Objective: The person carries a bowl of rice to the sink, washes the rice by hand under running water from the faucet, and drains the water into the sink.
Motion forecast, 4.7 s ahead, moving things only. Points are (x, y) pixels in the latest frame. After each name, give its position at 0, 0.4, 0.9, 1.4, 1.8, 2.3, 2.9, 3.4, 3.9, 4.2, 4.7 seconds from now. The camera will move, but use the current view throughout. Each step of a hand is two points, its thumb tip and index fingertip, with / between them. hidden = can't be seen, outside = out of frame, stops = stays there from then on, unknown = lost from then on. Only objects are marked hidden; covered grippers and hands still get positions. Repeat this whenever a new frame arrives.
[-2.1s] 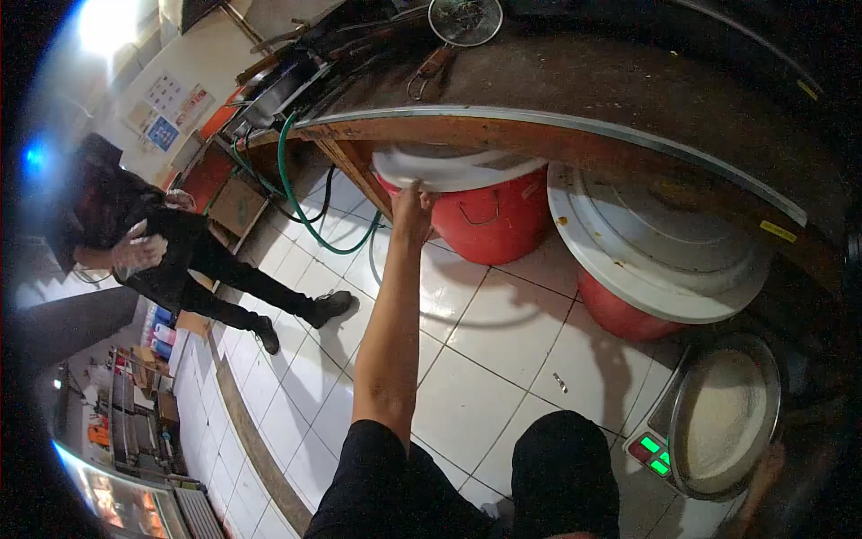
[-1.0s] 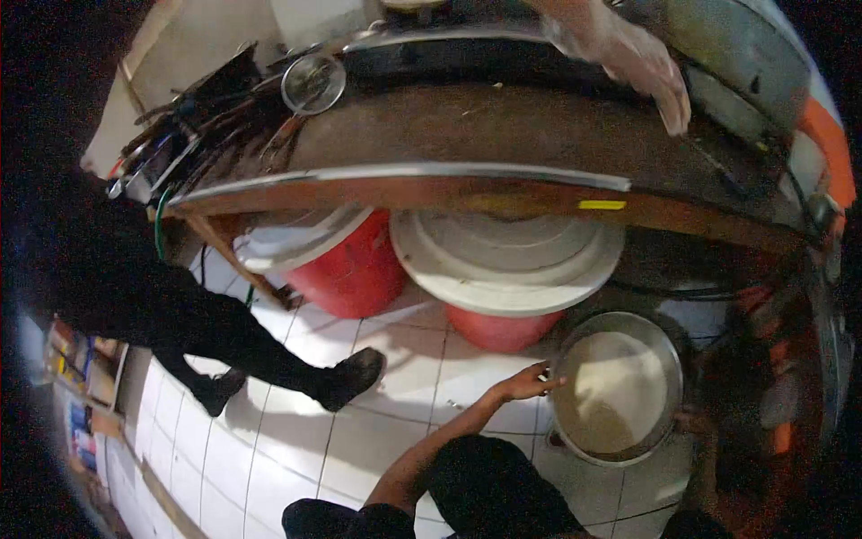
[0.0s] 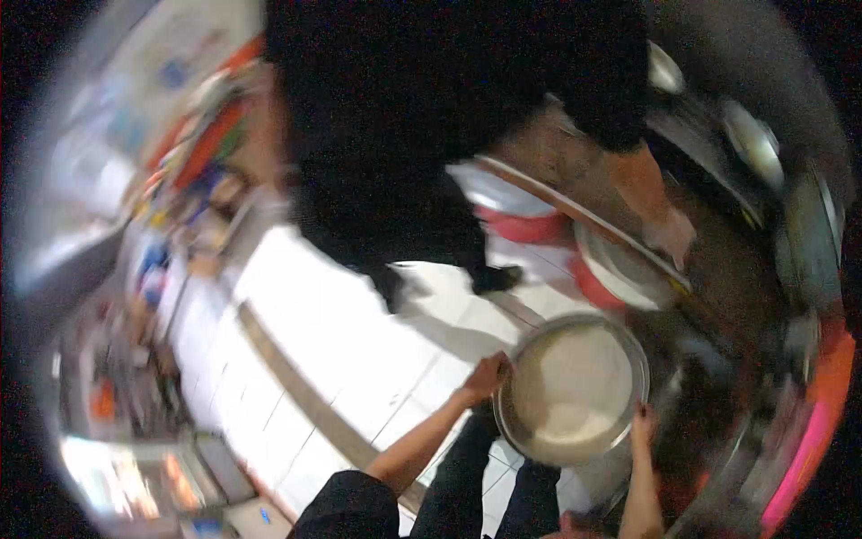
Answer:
large steel bowl of rice: (571, 389) (339, 517) (192, 497) (119, 434) (111, 392) (104, 363) (107, 380) (108, 381) (110, 380) (109, 380) (103, 380)
left hand: (509, 368)/(504, 360) (265, 537)/(278, 537) (169, 532)/(179, 537) (117, 469)/(120, 470) (103, 421)/(107, 424) (99, 388)/(103, 390) (105, 400)/(109, 400) (106, 399)/(109, 400) (107, 399)/(111, 401) (105, 399)/(109, 400) (100, 383)/(102, 390)
right hand: (637, 402)/(636, 406) (365, 485)/(390, 491) (166, 438)/(181, 440) (97, 382)/(104, 387) (101, 350)/(106, 353) (95, 334)/(100, 335) (106, 359)/(109, 357) (109, 402)/(110, 402) (96, 402)/(98, 404) (96, 392)/(100, 395) (95, 388)/(97, 390)

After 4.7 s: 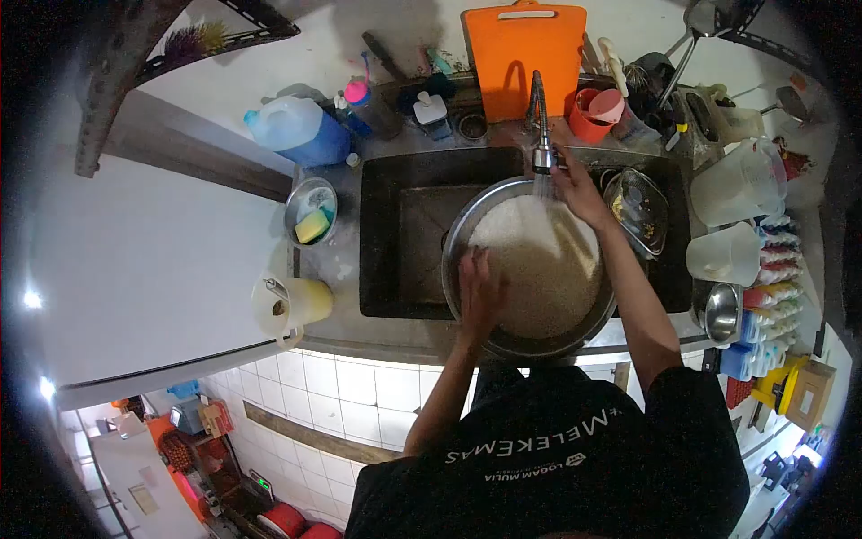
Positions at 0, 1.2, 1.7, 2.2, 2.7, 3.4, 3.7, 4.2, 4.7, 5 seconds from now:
left hand: (508, 271)/(487, 250) (522, 232)/(514, 226) (522, 264)/(517, 232) (528, 265)/(528, 247) (512, 271)/(514, 240) (516, 253)/(510, 229) (522, 260)/(514, 230) (517, 283)/(510, 251) (517, 258)/(508, 221) (529, 231)/(508, 214)
right hand: (554, 167)/(555, 151) (531, 234)/(535, 219) (553, 261)/(554, 222) (537, 269)/(544, 232) (555, 283)/(552, 242) (553, 269)/(560, 233) (565, 276)/(569, 236) (552, 299)/(553, 268) (557, 280)/(557, 242) (543, 234)/(547, 218)

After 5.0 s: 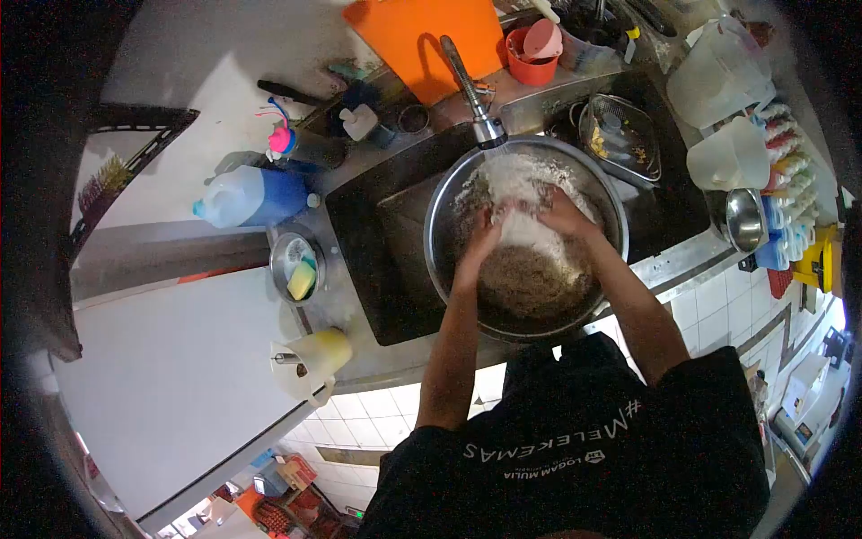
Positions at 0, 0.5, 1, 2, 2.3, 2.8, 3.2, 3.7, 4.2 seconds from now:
left hand: (508, 210)/(482, 196) (517, 244)/(504, 211) (501, 239)/(497, 224) (507, 232)/(488, 231) (517, 241)/(498, 224) (488, 189)/(476, 186) (475, 188)/(509, 176) (490, 188)/(508, 177) (520, 202)/(518, 185)
right hand: (522, 210)/(523, 188) (547, 238)/(541, 201) (527, 253)/(525, 208) (546, 217)/(553, 205) (555, 236)/(559, 209) (536, 177)/(539, 171) (538, 179)/(527, 172) (528, 193)/(523, 178) (546, 221)/(532, 201)

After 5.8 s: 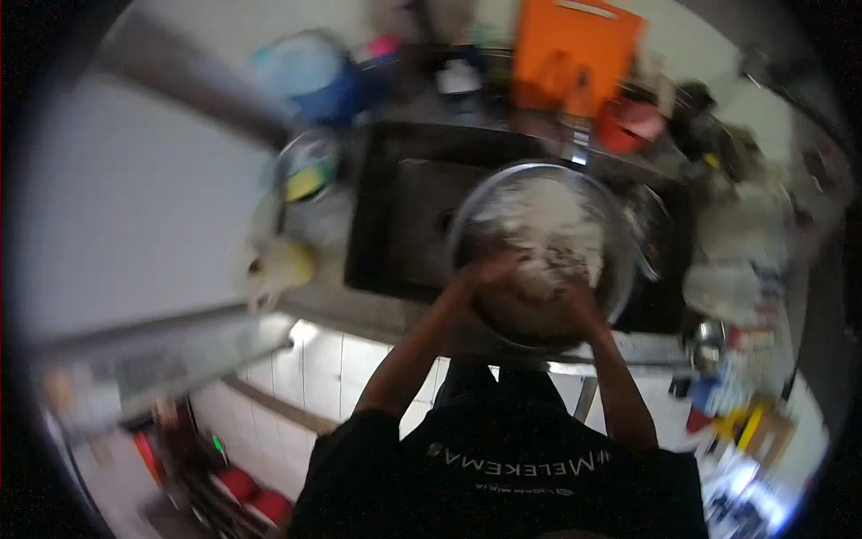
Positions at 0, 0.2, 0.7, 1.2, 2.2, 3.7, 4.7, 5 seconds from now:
left hand: (526, 280)/(532, 247) (522, 252)/(512, 229) (532, 226)/(515, 216) (522, 285)/(532, 245) (551, 225)/(534, 200) (524, 235)/(525, 210) (541, 269)/(527, 239) (541, 256)/(532, 232)
right hand: (558, 293)/(558, 277) (559, 264)/(566, 238) (557, 232)/(577, 219) (547, 309)/(572, 262) (577, 210)/(584, 204) (565, 249)/(576, 222) (573, 283)/(582, 259) (570, 278)/(577, 251)

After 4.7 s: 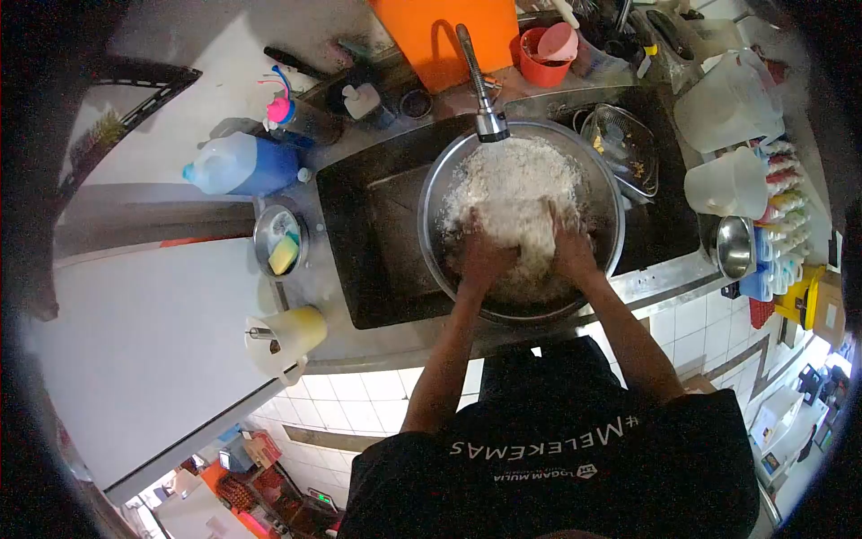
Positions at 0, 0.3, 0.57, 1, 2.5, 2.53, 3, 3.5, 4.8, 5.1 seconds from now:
left hand: (515, 244)/(490, 219) (512, 229)/(495, 208) (500, 180)/(497, 167) (458, 169)/(475, 161) (464, 235)/(459, 211) (460, 240)/(460, 222) (481, 233)/(481, 208) (489, 191)/(459, 188) (504, 211)/(488, 184) (500, 203)/(475, 174)
right hand: (558, 240)/(557, 212) (548, 240)/(545, 209) (518, 202)/(518, 183) (496, 156)/(478, 152) (481, 127)/(463, 136) (482, 126)/(464, 136) (490, 143)/(469, 153) (534, 174)/(542, 153) (540, 197)/(541, 167) (540, 193)/(541, 167)

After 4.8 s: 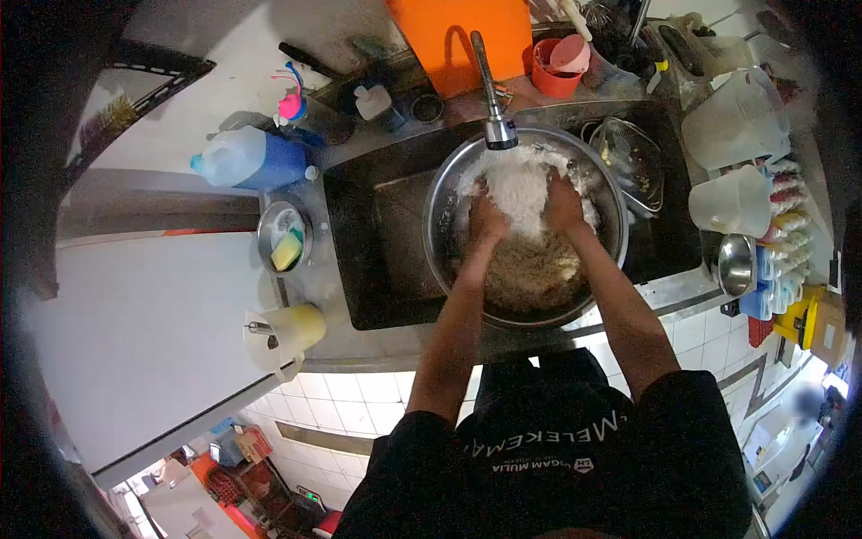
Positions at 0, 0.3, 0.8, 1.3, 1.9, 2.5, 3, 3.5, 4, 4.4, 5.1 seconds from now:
left hand: (509, 219)/(495, 192) (506, 211)/(482, 181) (506, 277)/(504, 216) (506, 244)/(494, 215) (536, 215)/(512, 189) (521, 224)/(523, 220) (512, 187)/(494, 163) (504, 199)/(484, 168) (511, 242)/(507, 213) (517, 207)/(515, 195) (512, 230)/(501, 191)
right hand: (545, 207)/(547, 177) (546, 203)/(548, 178) (551, 261)/(537, 227) (549, 246)/(559, 210) (552, 216)/(562, 189) (568, 228)/(559, 225) (523, 191)/(535, 160) (539, 188)/(544, 159) (551, 241)/(549, 212) (530, 203)/(537, 183) (550, 221)/(557, 182)

